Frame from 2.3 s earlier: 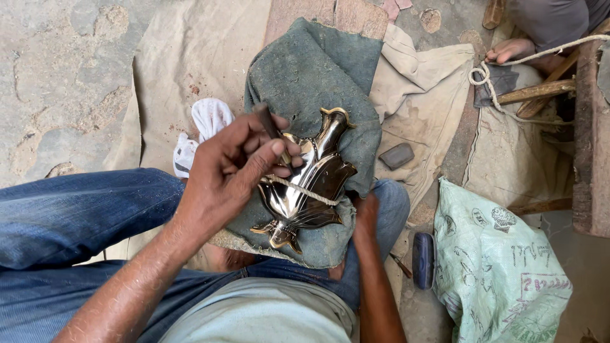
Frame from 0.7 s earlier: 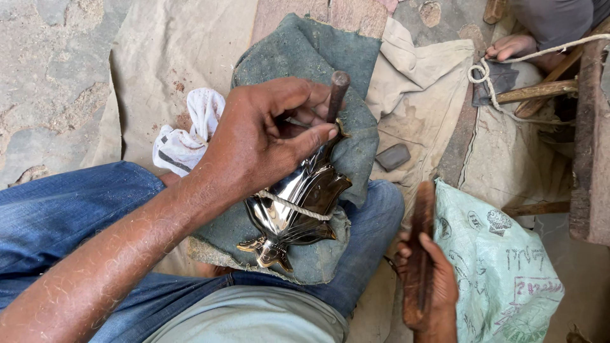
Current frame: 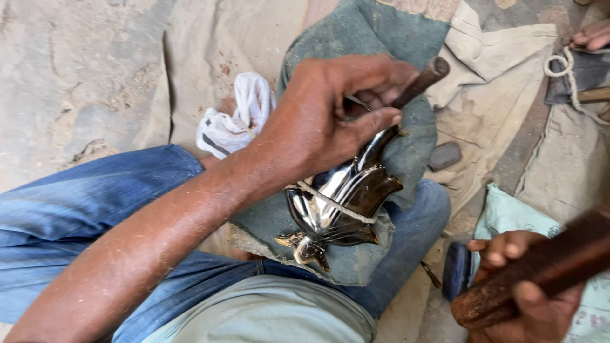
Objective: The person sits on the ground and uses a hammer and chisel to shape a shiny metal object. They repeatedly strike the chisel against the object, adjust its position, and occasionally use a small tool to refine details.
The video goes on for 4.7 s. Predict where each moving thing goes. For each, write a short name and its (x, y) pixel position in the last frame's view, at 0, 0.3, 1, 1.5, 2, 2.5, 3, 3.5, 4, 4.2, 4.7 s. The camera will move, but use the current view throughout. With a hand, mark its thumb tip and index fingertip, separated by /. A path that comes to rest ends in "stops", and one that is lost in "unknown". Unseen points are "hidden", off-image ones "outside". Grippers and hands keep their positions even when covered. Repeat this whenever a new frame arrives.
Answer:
metal chisel: (416, 88) (439, 69) (457, 121) (432, 113) (422, 100) (402, 99) (408, 86) (408, 117) (434, 119) (449, 118) (460, 122)
wooden mallet stick: (539, 267) (566, 222) (567, 102) (503, 131) (516, 98) (588, 83) (586, 237) (567, 117) (569, 128) (576, 136) (593, 185)
left hand: (399, 116)/(417, 76) (418, 105)/(444, 62) (421, 135)/(461, 106) (412, 132)/(446, 92) (400, 126)/(427, 82) (386, 135)/(400, 86) (398, 125)/(414, 70) (401, 140)/(414, 104) (409, 142)/(431, 110) (423, 138)/(450, 102) (420, 136)/(466, 104)
right hand: (508, 273)/(548, 232) (504, 239)/(540, 209) (523, 169)/(564, 128) (523, 180)/(536, 143) (528, 177)/(528, 167) (549, 158)/(562, 154) (562, 181)/(576, 171) (538, 194)/(566, 186) (536, 206)/(571, 180) (523, 215)/(547, 210) (503, 221)/(528, 206)

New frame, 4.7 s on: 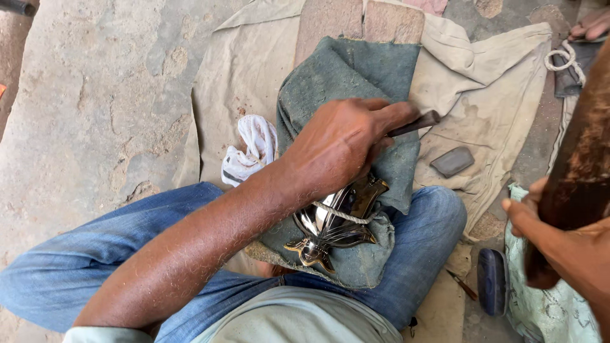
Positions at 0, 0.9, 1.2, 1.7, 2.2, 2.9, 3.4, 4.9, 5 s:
metal chisel: (414, 125) (348, 107) (344, 112) (343, 116) (348, 125) (390, 116) (413, 127) (346, 105) (346, 107)
wooden mallet stick: (577, 167) (561, 212) (495, 93) (431, 88) (445, 106) (564, 118) (529, 170) (530, 199) (550, 157)
left hand: (385, 141)/(414, 110) (357, 135)/(349, 104) (354, 137)/(338, 95) (355, 136)/(338, 110) (360, 139)/(342, 117) (380, 141)/(390, 104) (385, 141)/(410, 115) (350, 137)/(343, 96) (349, 137)/(340, 95)
right hand: (498, 212)/(521, 195) (507, 223)/(527, 210) (539, 140)/(544, 99) (487, 71)/(467, 45) (499, 115)/(485, 76) (518, 180)/(540, 172) (493, 222)/(504, 204) (474, 224)/(516, 173) (493, 198)/(535, 147)

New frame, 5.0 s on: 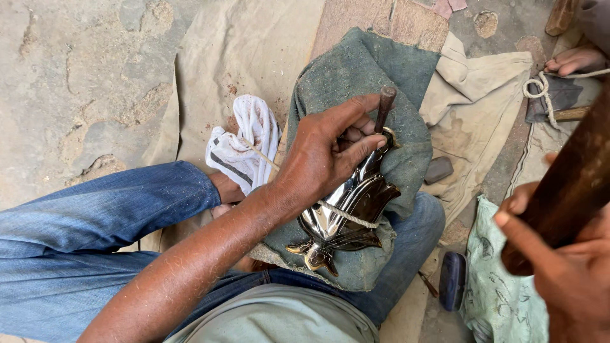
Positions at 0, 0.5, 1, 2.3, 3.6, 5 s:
metal chisel: (384, 110) (378, 109) (368, 117) (436, 144) (384, 108) (406, 126)
wooden mallet stick: (567, 186) (491, 61) (518, 58) (498, 175) (559, 97) (596, 132)
left hand: (381, 142)/(380, 96) (382, 142)/(378, 102) (381, 146)/(364, 117) (400, 155)/(433, 130) (382, 141)/(383, 98) (396, 156)/(403, 120)
right hand: (508, 218)/(552, 175) (519, 111)/(534, 97) (517, 128)/(528, 109) (488, 229)/(502, 208) (542, 182)/(562, 145) (542, 172)/(568, 156)

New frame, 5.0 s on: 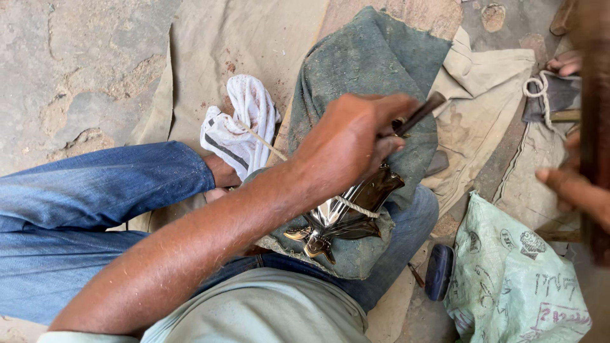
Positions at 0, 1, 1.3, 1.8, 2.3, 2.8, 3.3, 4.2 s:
metal chisel: (419, 114) (421, 179) (390, 101) (393, 100) (395, 65) (457, 137) (452, 163) outside
wooden mallet stick: (596, 133) (464, 237) (531, 261) (595, 62) (552, 97) (524, 238) (497, 228) (424, 257)
left hand: (405, 145)/(416, 107) (412, 165)/(437, 166) (381, 127)/(395, 88) (387, 132)/(391, 95) (395, 108)/(406, 66) (432, 132)/(469, 124) (452, 146)/(447, 147) (379, 86)/(433, 46)
right hand: (540, 171)/(566, 156) (441, 255)/(456, 257) (508, 240)/(539, 236) (552, 142)/(570, 132) (526, 177)/(560, 147) (445, 263)/(482, 227) (435, 247)/(454, 244) (392, 263)/(406, 254)

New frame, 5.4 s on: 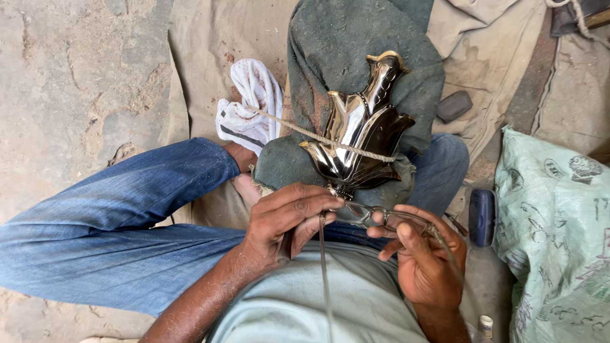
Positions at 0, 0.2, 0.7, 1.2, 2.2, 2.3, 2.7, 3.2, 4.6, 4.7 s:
metal chisel: (284, 246) (297, 256) (289, 249) hidden hidden hidden hidden hidden (263, 287) (264, 247)
white cloth with dark stripe: (250, 107) (250, 107) (250, 107) (246, 120) (258, 165) (254, 162) (253, 159) (249, 157) (230, 157) (230, 157)
eyeglasses: (374, 217) (363, 232) (353, 245) (416, 229) (436, 201) (438, 199) (438, 197) (437, 202) (387, 209) (380, 211)
left hand: (333, 220)/(338, 198) (345, 233)/(352, 208) (336, 249)/(343, 233) (221, 144)/(228, 130) (275, 251)/(280, 248) (271, 256)/(276, 252) (269, 260)/(273, 256) (281, 227)/(280, 223) (289, 254)/(296, 227) (296, 237)/(297, 191)
right hand: (407, 226)/(397, 208) (390, 231)/(391, 223) (371, 248)/(360, 246) (448, 219)/(421, 229) (463, 209)/(439, 227) (466, 207)/(441, 227) (468, 202)/(443, 224) (466, 207)/(439, 227) (420, 199)/(401, 191) (415, 199)/(398, 185)

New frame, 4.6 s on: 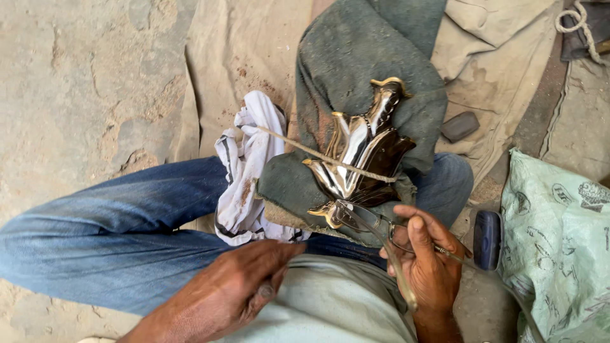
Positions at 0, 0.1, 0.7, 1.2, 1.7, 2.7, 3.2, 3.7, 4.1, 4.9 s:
metal chisel: (257, 301) (260, 262) (289, 217) (287, 221) (276, 208) (232, 238) (246, 201) (261, 163) (271, 138) (401, 39)
eyeglasses: (386, 229) (378, 230) (349, 227) (347, 229) (344, 231) (342, 239) hidden hidden hidden hidden
left hand: (285, 270)/(293, 243) (292, 254)/(296, 208) (322, 208)/(331, 206) (319, 211)/(333, 207) (312, 204)/(324, 199) (284, 228)/(293, 214) outside unknown
right hand: (419, 220)/(401, 211) (414, 220)/(398, 205) (372, 224)/(366, 238) (367, 232)/(351, 242) (401, 265)/(407, 249) (441, 271)/(462, 237) outside/(526, 330) (475, 316)/(493, 310) (454, 149)/(458, 136) (449, 238)/(449, 236)

